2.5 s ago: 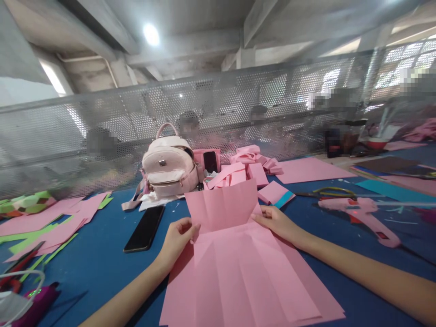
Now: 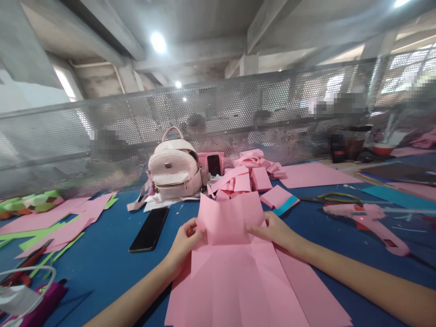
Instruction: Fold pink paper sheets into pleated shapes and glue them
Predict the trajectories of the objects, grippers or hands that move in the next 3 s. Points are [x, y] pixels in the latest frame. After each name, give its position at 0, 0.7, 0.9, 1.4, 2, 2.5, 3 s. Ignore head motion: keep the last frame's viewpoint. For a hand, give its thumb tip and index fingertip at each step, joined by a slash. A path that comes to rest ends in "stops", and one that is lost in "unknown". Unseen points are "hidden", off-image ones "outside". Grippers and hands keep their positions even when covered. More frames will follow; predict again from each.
creased pink paper sheet: [234, 257] [233, 255] [229, 256] [227, 269] [225, 259] [224, 243] [222, 241]
left hand: [208, 227]/[209, 227] [213, 244]/[211, 226] [208, 239]/[208, 230] [209, 243]/[215, 233] [221, 236]/[224, 225] [219, 233]/[221, 220] [212, 228]/[217, 230]
right hand: [245, 228]/[244, 227] [249, 220]/[247, 216] [256, 238]/[250, 229] [260, 227]/[243, 213] [247, 271]/[229, 248] [247, 250]/[228, 243] [245, 249]/[229, 243]

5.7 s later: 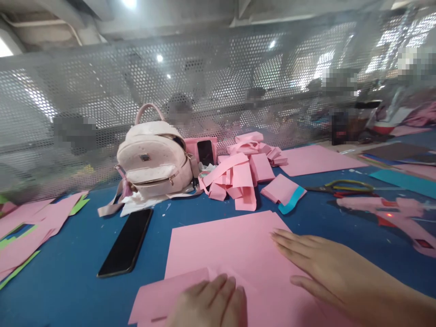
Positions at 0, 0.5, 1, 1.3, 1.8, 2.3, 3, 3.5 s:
creased pink paper sheet: [238, 295] [234, 294] [243, 304] [250, 306] [263, 298] [242, 274] [239, 304] [233, 288]
left hand: [231, 299]/[241, 291] [201, 258]/[196, 270] [223, 264]/[219, 256] [233, 268]/[230, 263] [240, 270]/[211, 268] [216, 250]/[211, 243] outside/[248, 277] outside/[242, 318]
right hand: [290, 273]/[269, 243] [275, 255]/[261, 228] [265, 226]/[269, 229] [263, 225]/[259, 229] [264, 210]/[238, 198] [277, 225]/[242, 214] outside/[263, 311] [290, 320]/[268, 307]

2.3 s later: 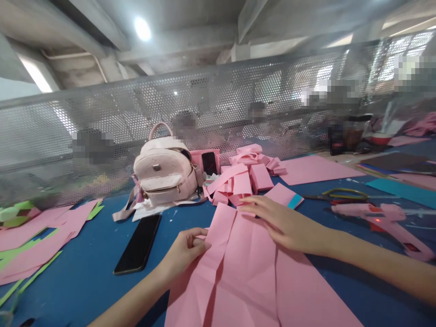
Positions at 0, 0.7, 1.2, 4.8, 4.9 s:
creased pink paper sheet: [238, 263] [237, 290] [232, 277] [211, 290] [211, 289]
left hand: [217, 243]/[214, 240] outside/[245, 269] outside/[240, 305] unknown
right hand: [268, 224]/[239, 214] [282, 320]/[257, 295] [277, 299]/[261, 292] [289, 292]/[273, 277] [288, 284]/[271, 269]

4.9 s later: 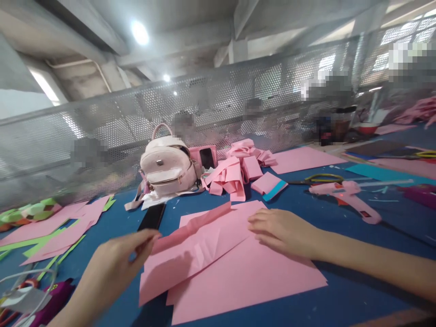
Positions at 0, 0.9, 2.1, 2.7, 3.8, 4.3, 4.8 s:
creased pink paper sheet: [203, 243] [220, 239] [236, 231] [230, 232] [235, 236] stops
right hand: [258, 235]/[248, 229] [250, 207]/[250, 216] [239, 220]/[236, 216] [220, 208]/[218, 213] [224, 215]/[227, 215] [233, 211]/[231, 215] [228, 221]/[226, 224]

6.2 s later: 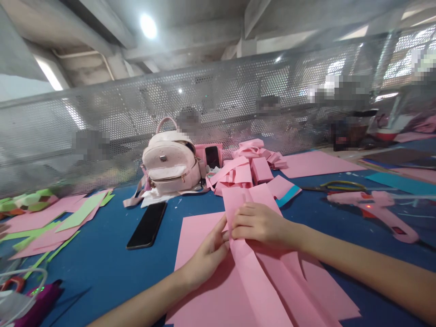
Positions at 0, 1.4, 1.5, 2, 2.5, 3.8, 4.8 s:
left hand: [237, 241]/[232, 208] [239, 241]/[249, 235] [237, 239]/[247, 232] [237, 239]/[249, 234] [238, 258]/[246, 231] [237, 245]/[247, 229] [234, 236]/[246, 258]

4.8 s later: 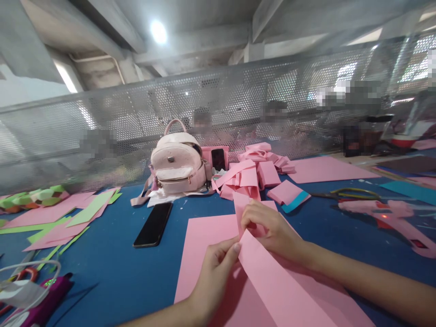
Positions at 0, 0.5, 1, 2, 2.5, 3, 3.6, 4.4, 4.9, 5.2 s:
creased pink paper sheet: [264, 259] [264, 255] [262, 259] [260, 263] [261, 262] [261, 257] [256, 258] [260, 252] stops
left hand: [244, 240]/[256, 263] [242, 237]/[250, 225] [244, 239]/[253, 236] [241, 236]/[244, 258] [242, 235]/[252, 248] [239, 230]/[234, 254] [233, 225]/[234, 228] [237, 228]/[235, 239] [233, 225]/[231, 237] [232, 223]/[230, 235]
right hand: [239, 229]/[249, 234] [238, 225]/[239, 227] [245, 230]/[240, 215] [242, 235]/[247, 235] [243, 235]/[246, 238] [240, 232]/[240, 232] [240, 228]/[253, 228] [240, 233]/[248, 243] [242, 230]/[251, 240] [243, 227]/[266, 243]

